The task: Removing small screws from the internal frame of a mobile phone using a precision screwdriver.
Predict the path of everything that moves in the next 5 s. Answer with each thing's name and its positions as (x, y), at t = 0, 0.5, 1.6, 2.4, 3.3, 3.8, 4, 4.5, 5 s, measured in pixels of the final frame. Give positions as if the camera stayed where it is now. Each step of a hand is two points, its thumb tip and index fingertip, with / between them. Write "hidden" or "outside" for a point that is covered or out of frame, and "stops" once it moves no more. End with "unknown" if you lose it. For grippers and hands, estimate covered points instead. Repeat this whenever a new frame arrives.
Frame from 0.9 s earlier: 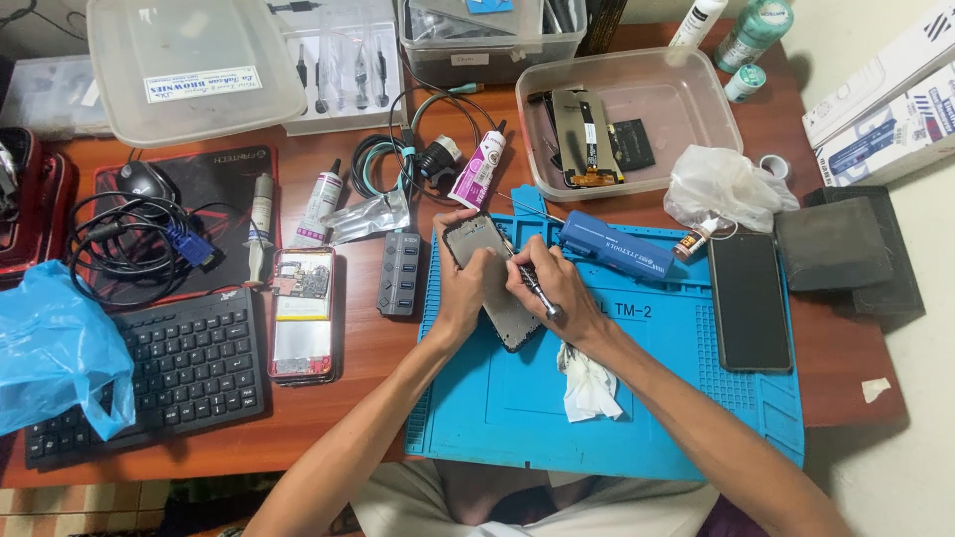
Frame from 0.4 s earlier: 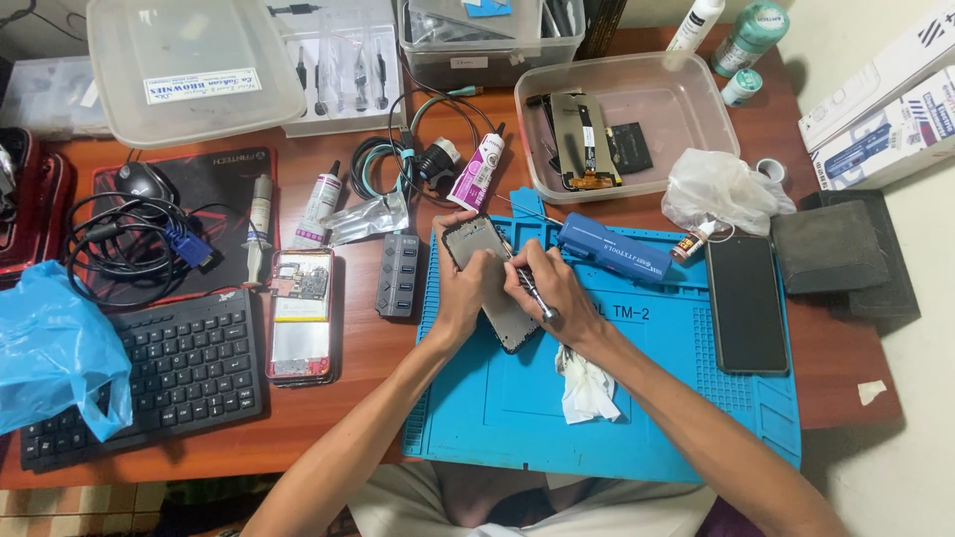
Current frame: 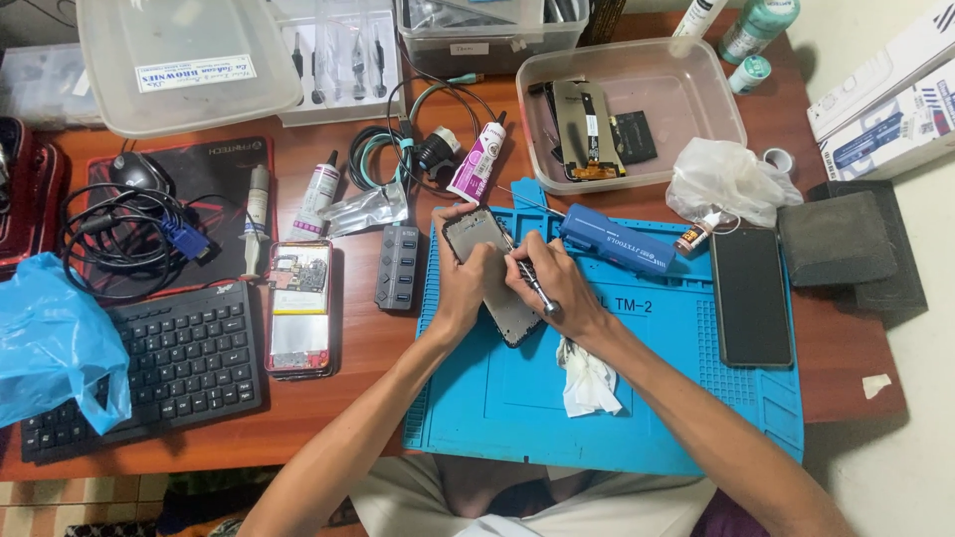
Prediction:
gray phone frame with black edges: (491, 274) (494, 276) (495, 275) (473, 265) (470, 264) (473, 266) (469, 258) (467, 254) (459, 252)
left hand: (491, 248)/(474, 207) (492, 247)/(475, 210) (491, 244)/(473, 208) (425, 202)/(474, 180) (428, 206)/(476, 188) (426, 203)/(473, 183) (431, 196)/(479, 175) (433, 191)/(492, 191) (441, 185)/(502, 201)
right hand: (504, 263)/(516, 263) (504, 260)/(514, 264) (505, 256)/(516, 256) (537, 271)/(519, 269) (787, 515)/(758, 513) (590, 256)/(613, 228) (573, 251)/(589, 206) (581, 263)/(597, 218) (578, 270)/(595, 225)

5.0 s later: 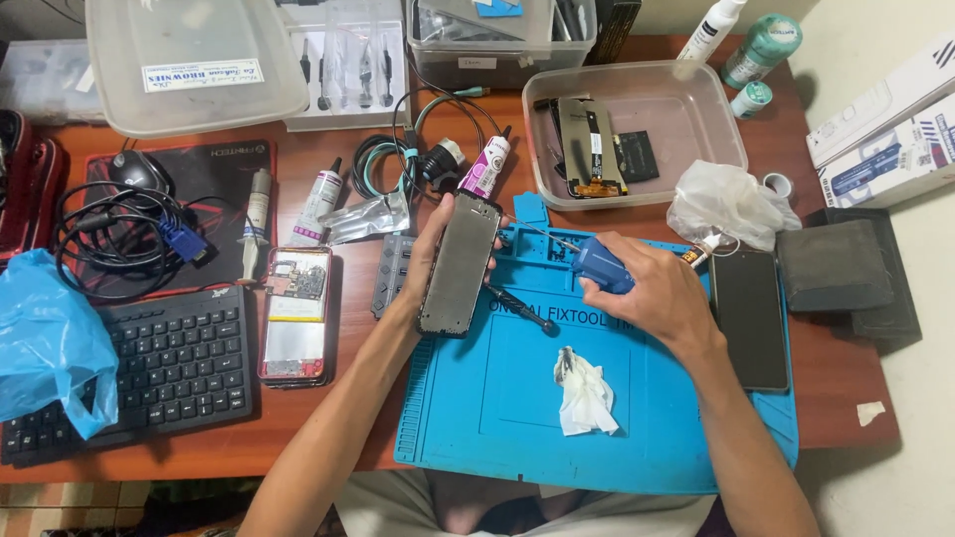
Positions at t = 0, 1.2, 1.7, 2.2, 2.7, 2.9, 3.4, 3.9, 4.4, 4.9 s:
right hand: (579, 286)/(597, 242) (579, 288)/(598, 242) (580, 287)/(598, 242) (583, 284)/(596, 240) (580, 280)/(595, 234) (593, 269)/(611, 224) (582, 278)/(596, 234) (582, 284)/(598, 241) (584, 287)/(600, 244) (584, 297)/(597, 254)

